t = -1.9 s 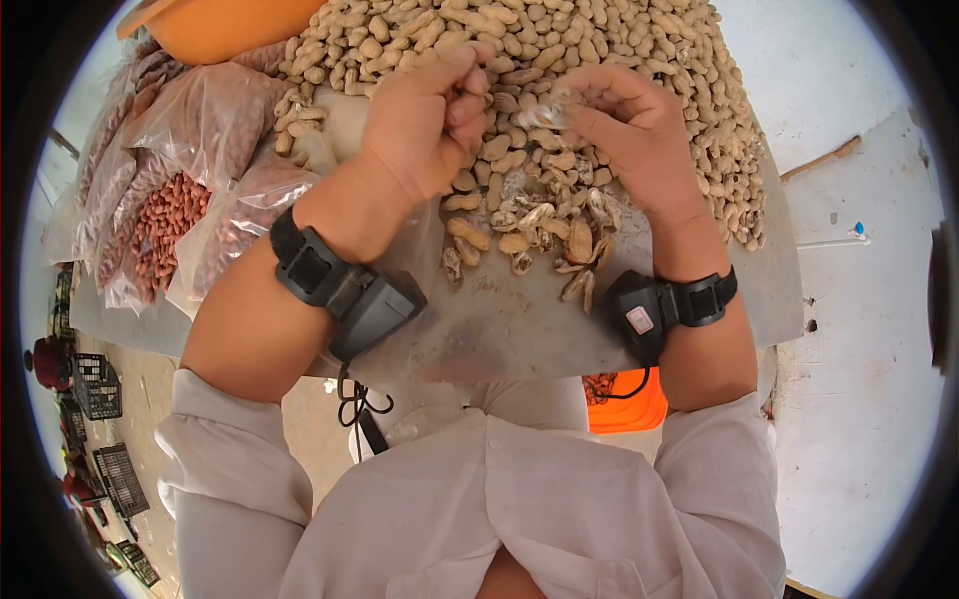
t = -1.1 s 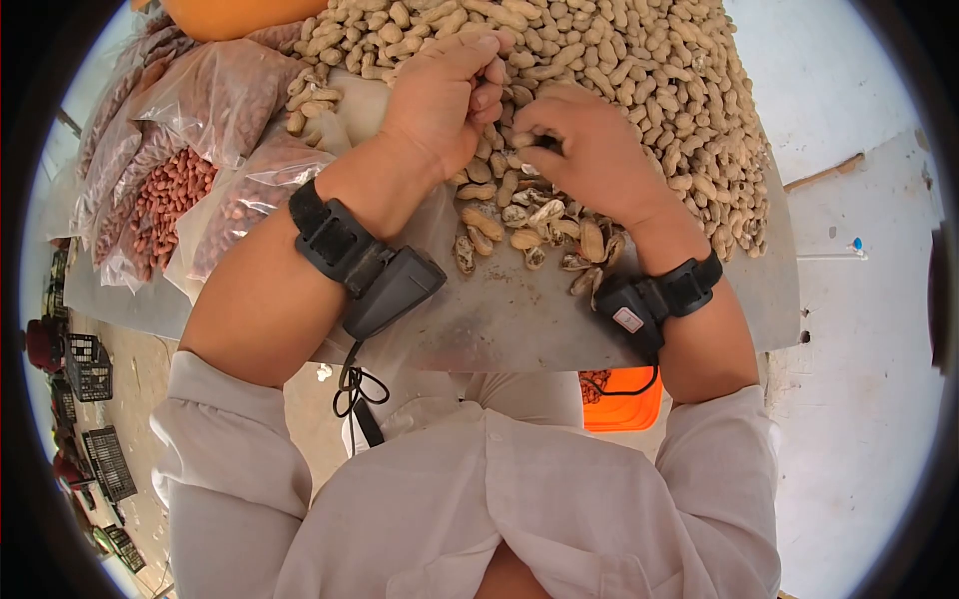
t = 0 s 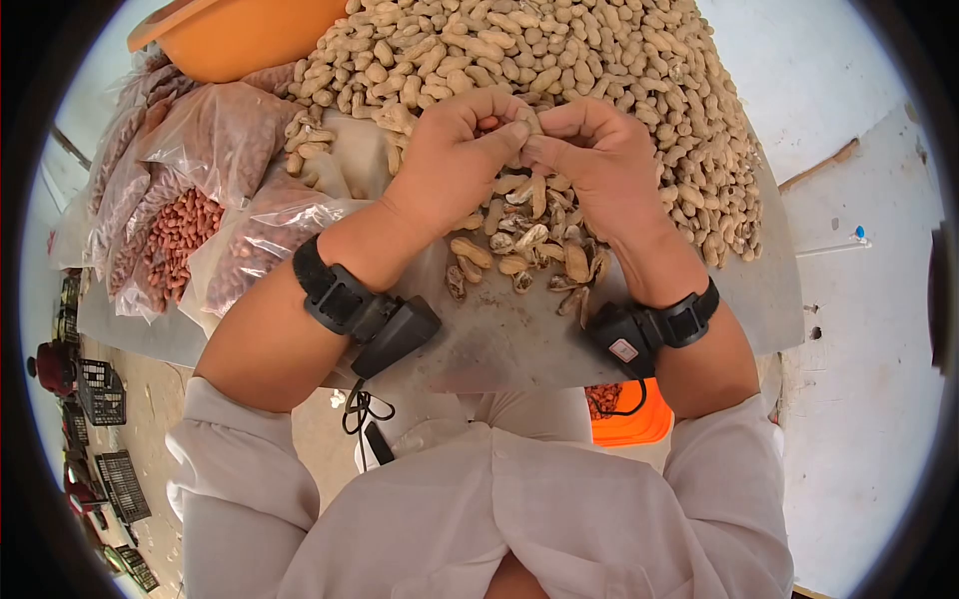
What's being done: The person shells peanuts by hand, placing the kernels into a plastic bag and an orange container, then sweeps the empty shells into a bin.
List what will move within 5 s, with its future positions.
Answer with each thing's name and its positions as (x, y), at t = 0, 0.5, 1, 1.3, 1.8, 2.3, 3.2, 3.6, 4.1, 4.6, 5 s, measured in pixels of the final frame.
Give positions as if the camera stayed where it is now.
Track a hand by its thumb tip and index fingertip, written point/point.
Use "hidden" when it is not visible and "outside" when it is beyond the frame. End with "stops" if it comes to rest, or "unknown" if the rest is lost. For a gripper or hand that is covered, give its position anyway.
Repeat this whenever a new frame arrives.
peanut pod: (527, 123) (530, 121) (533, 117) (547, 115) (523, 139) (552, 121) hidden hidden hidden hidden hidden
long peanut pod: hidden hidden hidden hidden hidden hidden hidden hidden (517, 135) (513, 87) (523, 114)
handful of red peanut kernels: (489, 123) (487, 122) (486, 122) (486, 120) (489, 139) (453, 121) (435, 105) (433, 103) hidden hidden hidden
left hand: (526, 129)/(535, 120) (521, 125)/(529, 121) (524, 119)/(530, 115) (519, 112)/(537, 103) (492, 106)/(498, 123) (470, 80)/(488, 82) (440, 60)/(466, 60) (433, 61)/(456, 56) (446, 68)/(459, 60) (511, 95)/(523, 90) (528, 122)/(533, 134)
right hand: (531, 140)/(538, 132) (535, 135)/(540, 126) (550, 119)/(548, 113) (562, 113)/(553, 105) (545, 138)/(534, 120) (566, 135)/(553, 114) (523, 149)/(524, 148) (520, 155)/(528, 142) (526, 142)/(545, 135) (539, 88)/(526, 60) (514, 127)/(496, 95)

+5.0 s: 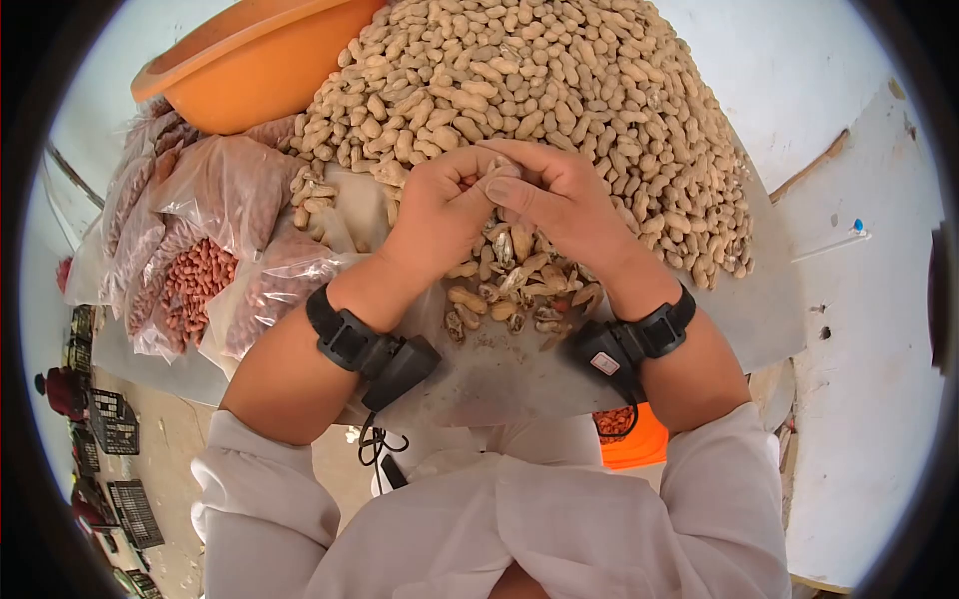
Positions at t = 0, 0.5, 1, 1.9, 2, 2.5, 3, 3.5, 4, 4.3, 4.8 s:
long peanut pod: (502, 169) (504, 162) (512, 170) (502, 176) (497, 171) (501, 160) (484, 164) (473, 168) (477, 169) (485, 163) (495, 157)
left hand: (507, 177)/(513, 187) (494, 156)/(509, 174) (502, 167)/(508, 174) (483, 152)/(498, 165) (478, 144)/(497, 157) (479, 147)/(496, 165) (471, 156)/(474, 182) (463, 159)/(462, 184) (465, 155)/(458, 184) (479, 154)/(482, 179) (494, 163)/(500, 184)
right hand: (494, 185)/(477, 152) (500, 184)/(493, 159) (502, 188)/(514, 171) (513, 172)/(526, 175) (519, 168)/(527, 166) (515, 162)/(515, 156) (512, 179)/(504, 160) (505, 183)/(498, 170) (500, 184)/(496, 167) (502, 180)/(505, 161) (516, 158)/(515, 149)

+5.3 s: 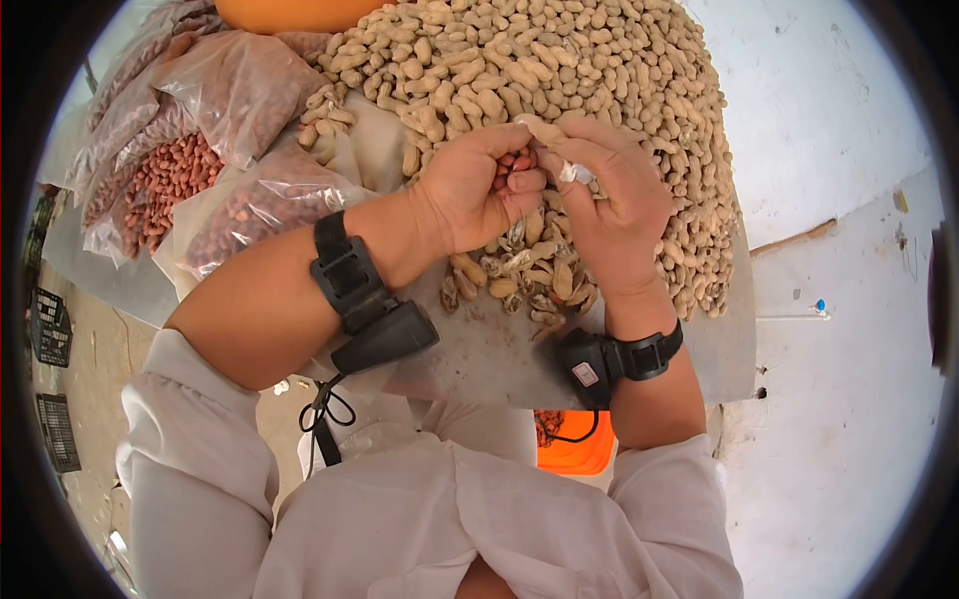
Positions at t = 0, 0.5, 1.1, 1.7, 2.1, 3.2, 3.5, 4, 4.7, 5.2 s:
long peanut pod: (544, 132) (546, 128) (559, 191) (589, 247) hidden hidden hidden hidden hidden hidden
handful of red peanut kernels: (514, 165) (510, 156) (480, 128) (472, 66) (520, 126) (542, 267) (531, 299) (511, 313) (302, 243) (300, 269)
clear plastic bag of kernels: (255, 207) (255, 207) (255, 207) (255, 207) (255, 207) (255, 207) (268, 214) (256, 226) (275, 233) (294, 210)
left hand: (536, 131)/(532, 151) (525, 119)/(528, 136) (501, 78)/(515, 98) (475, 14)/(491, 34) (555, 34)/(550, 81) (494, 219)/(480, 184) (416, 312)/(424, 239) (390, 315)/(420, 263) (271, 174)/(305, 99) (257, 146)/(294, 85)
right hand: (567, 161)/(567, 141) (566, 160)/(566, 139) (586, 189)/(586, 174) (623, 229)/(629, 203) (586, 106)/(533, 75) (591, 234)/(563, 231) (580, 261)/(544, 262) (553, 268)/(514, 270) (323, 92)/(279, 130) (333, 137)/(319, 148)

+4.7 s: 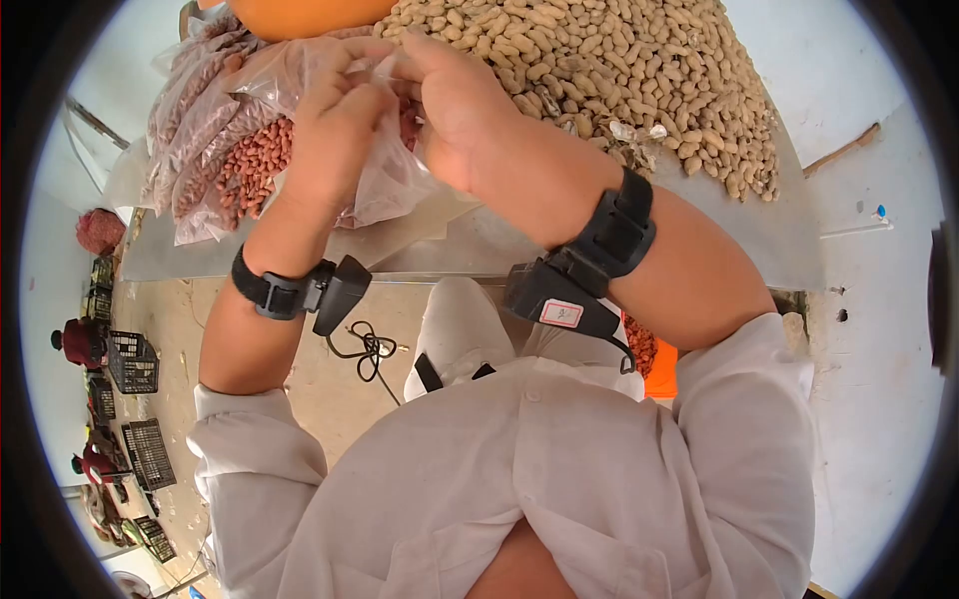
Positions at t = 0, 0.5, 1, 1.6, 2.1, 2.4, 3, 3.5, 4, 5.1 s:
peanut pod: hidden hidden hidden (574, 100) (566, 53) (570, 56) (570, 62) (566, 66) (561, 65) (580, 56)
clear plastic bag of kernels: (372, 168) (386, 145) (348, 153) stops
left hand: (378, 95)/(391, 48) (364, 79)/(381, 40) outside/(587, 4) (519, 38)/(538, 44) (567, 64)/(569, 41) (565, 68)/(563, 55) (578, 73)/(574, 50) (570, 67)/(574, 59) (563, 64)/(563, 76) (560, 77)/(581, 83)
right hand: (409, 35)/(382, 62) (425, 53)/(411, 71) (547, 171)/(520, 160) (578, 110)/(569, 106) (585, 53)/(581, 42) (584, 52)/(581, 47) (574, 65)/(564, 58) (567, 69)/(553, 62) (562, 74)/(548, 59) (591, 59)/(583, 45)

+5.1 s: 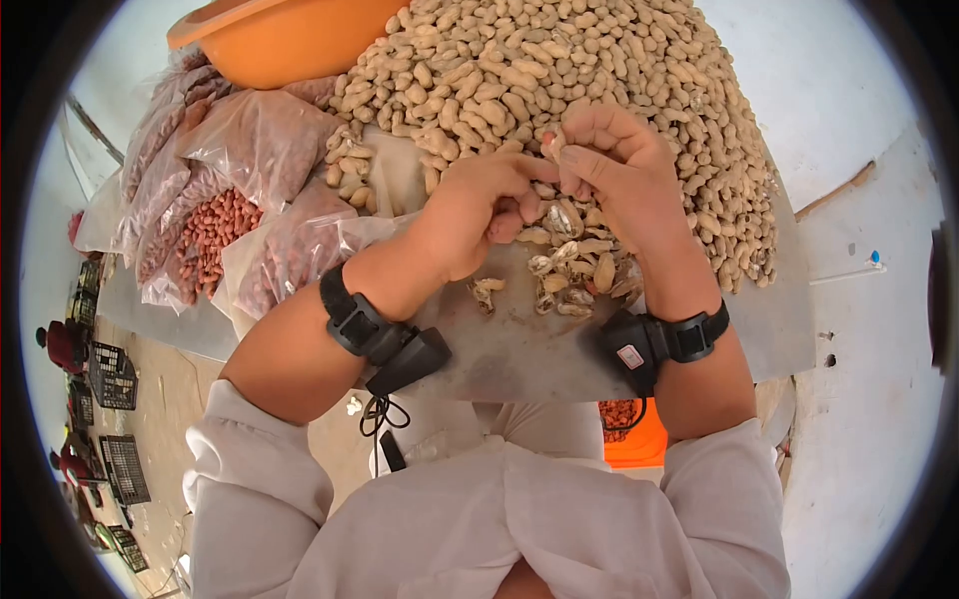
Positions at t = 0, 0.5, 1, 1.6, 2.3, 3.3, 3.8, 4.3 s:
peanut pod: (554, 144) (536, 144) (525, 144) (524, 139) (525, 145) (525, 150) stops
left hand: (527, 171)/(554, 178) (517, 150)/(530, 157) (518, 144)/(521, 158) (519, 138)/(519, 164) (523, 161)/(528, 165) (522, 156)/(527, 164) (526, 168)/(530, 160) (516, 158)/(527, 169)
right hand: (569, 150)/(560, 128) (556, 154)/(548, 142) (546, 166)/(542, 149) (545, 152)/(540, 151) (543, 147)/(529, 156) (547, 153)/(535, 138) (549, 153)/(537, 145) (537, 165)/(534, 148)

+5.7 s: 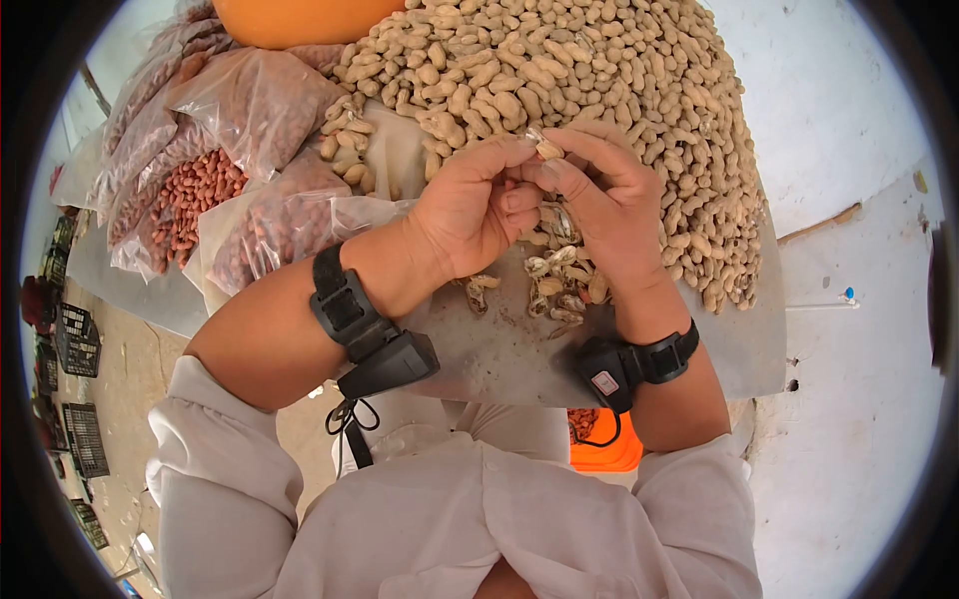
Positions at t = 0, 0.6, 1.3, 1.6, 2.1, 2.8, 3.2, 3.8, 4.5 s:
peanut pod: hidden hidden hidden hidden (502, 224) (494, 224) (549, 166) (550, 152) (554, 141)
left hand: (524, 141)/(532, 156) (536, 166)/(538, 154) (537, 158)/(541, 161) (518, 149)/(535, 168) (466, 89)/(484, 107) (473, 101)/(500, 98) (536, 144)/(555, 132) (547, 150)/(549, 141) (529, 137)/(541, 137)
right hand: (551, 166)/(552, 137) (554, 166)/(547, 151) (570, 155)/(561, 146) (549, 174)/(546, 150) (544, 245)/(551, 235) (506, 229)/(519, 217) (563, 172)/(547, 173) (555, 172)/(554, 162) (564, 154)/(543, 158)

